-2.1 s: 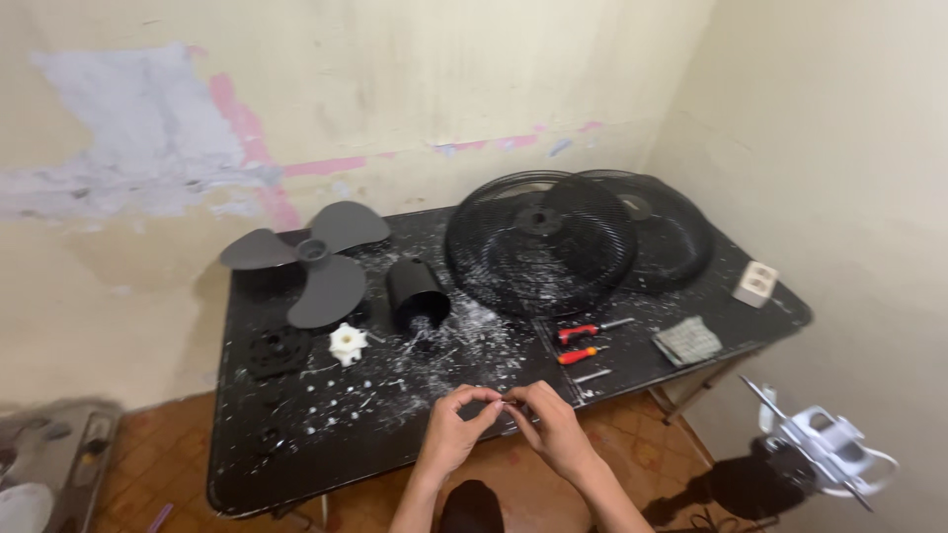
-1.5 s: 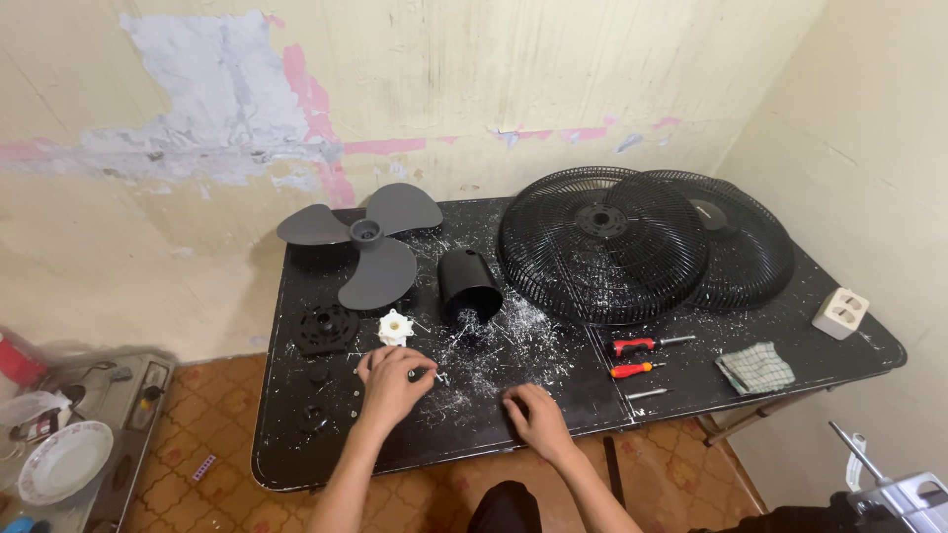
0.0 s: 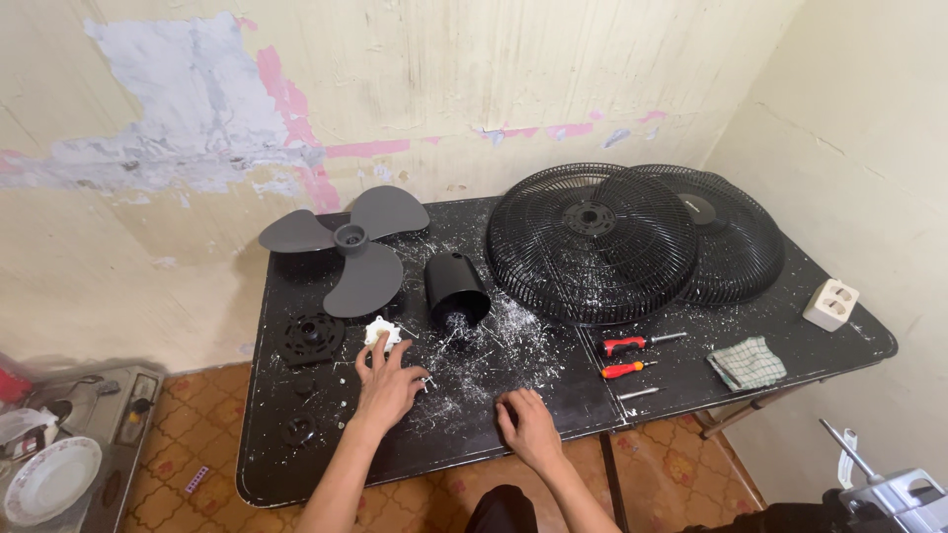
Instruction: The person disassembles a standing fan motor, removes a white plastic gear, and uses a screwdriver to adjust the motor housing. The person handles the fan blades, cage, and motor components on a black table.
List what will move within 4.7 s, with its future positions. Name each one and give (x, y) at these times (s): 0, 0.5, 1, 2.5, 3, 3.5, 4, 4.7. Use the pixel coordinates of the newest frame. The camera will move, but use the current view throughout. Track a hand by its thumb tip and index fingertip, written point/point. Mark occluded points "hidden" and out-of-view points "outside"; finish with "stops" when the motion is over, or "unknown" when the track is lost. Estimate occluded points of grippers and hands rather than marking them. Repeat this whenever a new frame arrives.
red and orange screwdriver: (625, 369) (625, 369) (625, 369) (625, 369) (794, 449) outside outside outside
silver fan motor on black stand: (899, 502) (899, 502) (899, 502) (899, 502) (899, 502) (899, 502) (844, 462) (881, 465)
left hand: (421, 387)/(428, 377) (434, 384)/(436, 367) (600, 400)/(581, 401) (609, 362)/(605, 348) (777, 466)/(771, 442) outside outside/(796, 476) outside/(840, 526)
right hand: (501, 406)/(503, 403) (509, 405)/(508, 397) (637, 443)/(640, 444) outside outside outside outside outside

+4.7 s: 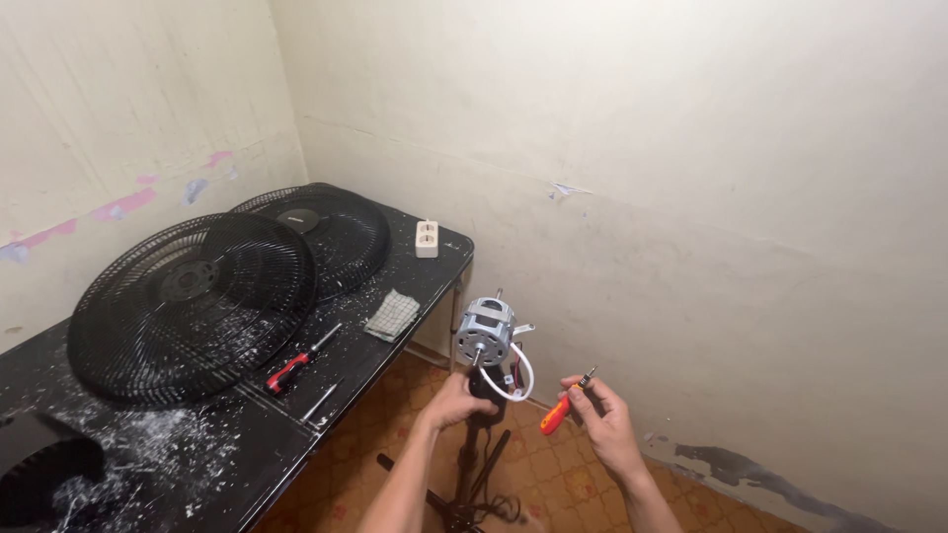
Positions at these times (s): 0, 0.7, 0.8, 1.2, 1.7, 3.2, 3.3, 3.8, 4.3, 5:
red and orange screwdriver: (563, 406) (529, 396) (520, 389) (522, 388) (521, 396) (426, 391) stops
silver fan motor on black stand: (486, 330) (474, 342) (470, 341) (475, 347) (499, 352) (470, 363) (464, 359) (463, 353) stops
left hand: (493, 410)/(494, 385) (449, 411)/(468, 375) (441, 411)/(451, 366) (482, 406)/(459, 389) (489, 403)/(489, 374) (413, 400)/(414, 381) (409, 400)/(411, 380) (410, 395)/(408, 381) (403, 392)/(404, 379) (414, 400)/(407, 388)
right hand: (575, 392)/(564, 385) (537, 381)/(534, 383) (529, 376)/(527, 377) (535, 371)/(532, 374) (534, 382)/(531, 381) (482, 393)/(479, 344) (474, 389)/(469, 344) (463, 374)/(463, 348) (462, 373)/(461, 348) (472, 374)/(488, 350)

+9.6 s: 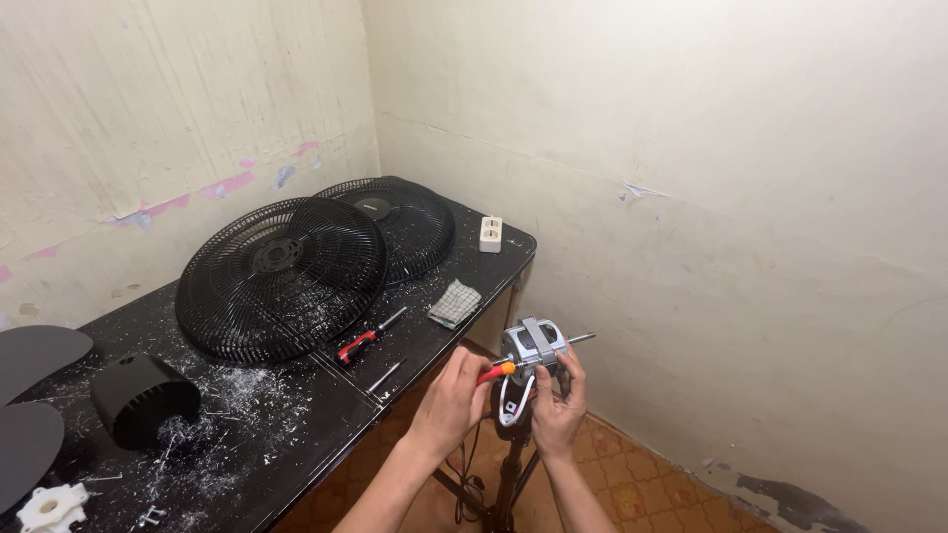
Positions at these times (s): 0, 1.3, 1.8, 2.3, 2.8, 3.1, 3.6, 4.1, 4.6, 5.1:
red and orange screwdriver: (498, 372) (504, 372) (504, 372) (505, 377) (506, 371) (504, 370) (500, 369) (494, 360) (497, 362) (465, 362)
left hand: (488, 382)/(485, 366) (505, 380)/(498, 367) (507, 382)/(498, 367) (507, 383)/(499, 374) (508, 377)/(499, 370) (505, 389)/(520, 362) (501, 378)/(501, 362) (492, 368)/(490, 353) (496, 370)/(490, 360) (506, 377)/(509, 357)

